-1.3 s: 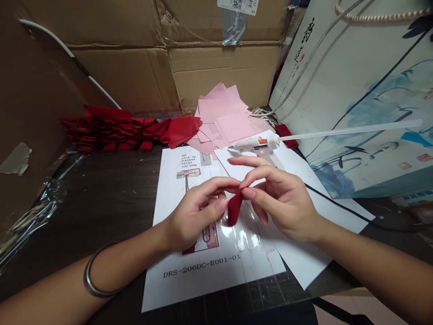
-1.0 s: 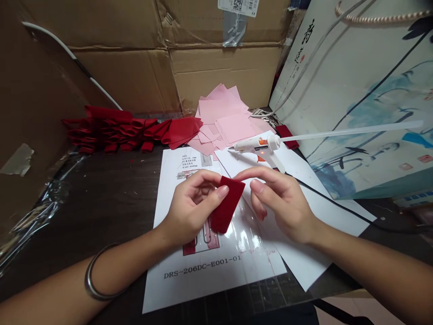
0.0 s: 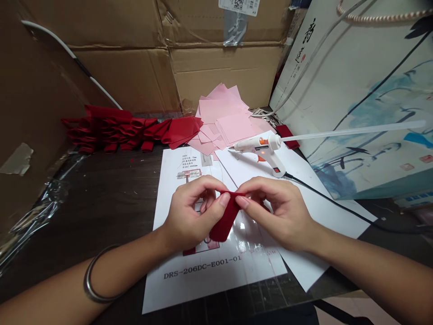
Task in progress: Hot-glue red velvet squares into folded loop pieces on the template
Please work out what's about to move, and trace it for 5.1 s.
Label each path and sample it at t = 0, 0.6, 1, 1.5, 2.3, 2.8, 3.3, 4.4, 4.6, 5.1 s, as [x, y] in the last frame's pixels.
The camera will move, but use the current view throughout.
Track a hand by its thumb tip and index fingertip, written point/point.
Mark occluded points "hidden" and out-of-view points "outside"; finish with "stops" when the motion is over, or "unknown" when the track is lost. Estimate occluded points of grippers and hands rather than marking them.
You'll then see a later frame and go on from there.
folded red velvet loop: [225, 216] [225, 221] [227, 210] [238, 222] [233, 212] [232, 199] [235, 194] [234, 214] [232, 216] [232, 207]
left hand: [227, 197]/[228, 197] [228, 194]/[230, 198] [227, 189]/[228, 193] [228, 189]/[232, 198] [229, 191]/[232, 197] [227, 192]/[225, 188] [228, 197]/[233, 195] [230, 189]/[232, 199] stops
right hand: [237, 201]/[234, 204] [241, 198]/[239, 207] [239, 197]/[237, 197] [239, 191]/[241, 201] [238, 190]/[239, 199] [240, 190]/[238, 188] [243, 195]/[237, 195] [236, 190]/[237, 197] [238, 187]/[238, 196] [236, 186]/[236, 192]

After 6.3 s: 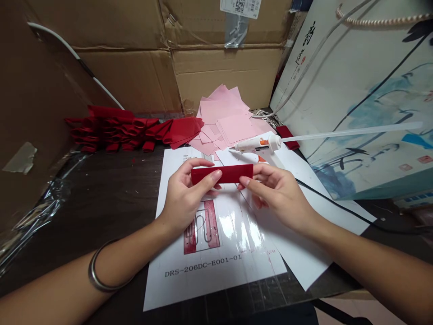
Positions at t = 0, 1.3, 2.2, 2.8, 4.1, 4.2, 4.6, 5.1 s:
red velvet square: hidden [184, 127] [176, 112] [231, 189] [226, 174] [227, 175] [225, 172] [227, 177]
right hand: [239, 180]/[241, 184] [234, 180]/[232, 182] [231, 182]/[229, 182] [238, 178]/[234, 178] [244, 172]/[245, 151] [245, 171]/[245, 151] [249, 172]/[243, 153] [248, 170]/[240, 156]

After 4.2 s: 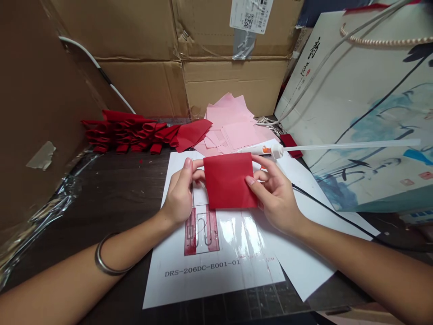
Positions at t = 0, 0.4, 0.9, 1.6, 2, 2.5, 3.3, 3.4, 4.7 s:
red velvet square: [229, 181] [227, 178] [229, 182] [229, 183] [228, 181] [222, 192] [225, 194] [226, 194] [228, 190]
left hand: [193, 160]/[214, 167] [210, 174]/[212, 167] [210, 174]/[212, 163] [203, 165]/[212, 181] [219, 176]/[218, 172] [214, 186]/[219, 163] [222, 192]/[231, 186] [223, 193]/[234, 189] [224, 196]/[230, 186]
right hand: [247, 178]/[248, 158] [251, 178]/[246, 160] [250, 176]/[243, 163] [250, 174]/[244, 159] [256, 173]/[245, 158] [234, 202]/[223, 195] [232, 205]/[226, 202] [232, 205]/[227, 203] [240, 202]/[233, 199]

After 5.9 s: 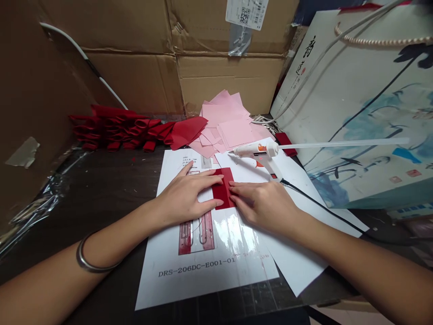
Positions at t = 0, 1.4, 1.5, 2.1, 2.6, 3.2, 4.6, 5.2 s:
left hand: [220, 201]/[226, 182] [220, 204]/[227, 180] [220, 204]/[227, 181] [223, 205]/[225, 184] [206, 191]/[224, 181] [220, 198]/[224, 182] [206, 184]/[213, 187] [204, 174]/[213, 166]
right hand: [236, 197]/[228, 194] [235, 195]/[228, 188] [235, 194]/[229, 189] [220, 204]/[211, 196] [222, 223]/[210, 203] [222, 246]/[213, 225] [232, 217]/[209, 200] [230, 219]/[210, 201]

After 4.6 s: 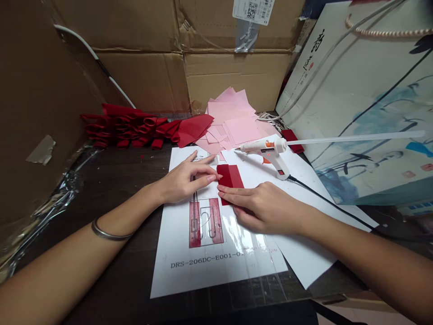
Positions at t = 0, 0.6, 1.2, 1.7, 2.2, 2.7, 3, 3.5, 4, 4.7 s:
white hot glue gun: [270, 148] [270, 148] [270, 148] [270, 148] [273, 155] [268, 155] [267, 155] [267, 155] [268, 156] [279, 163]
left hand: [215, 180]/[221, 182] [213, 170]/[221, 162] [223, 186]/[231, 178] [228, 197]/[233, 182] stops
right hand: [240, 211]/[218, 195] [239, 213]/[218, 196] [247, 210]/[236, 200] [263, 160]/[265, 160] [268, 163]/[268, 173] [263, 164]/[259, 167] [262, 164]/[260, 167] [261, 164]/[264, 169] [263, 165]/[264, 172] [275, 172]/[277, 182]

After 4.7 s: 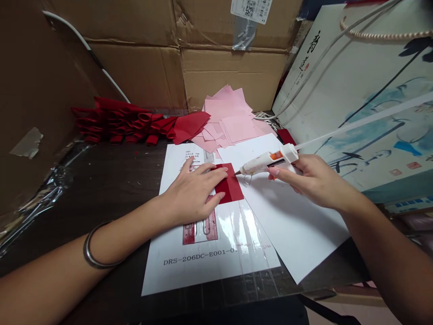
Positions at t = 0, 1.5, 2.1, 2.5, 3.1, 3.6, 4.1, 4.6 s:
white hot glue gun: [274, 160] [275, 171] [274, 167] [274, 166] [278, 156] [267, 159] [266, 158] [267, 168]
right hand: [270, 169]/[272, 179] [273, 184]/[300, 186] [271, 180]/[288, 185] [270, 179]/[280, 183] [270, 166]/[271, 173] [260, 169]/[260, 172] [259, 170]/[260, 172] [264, 180]/[266, 183]

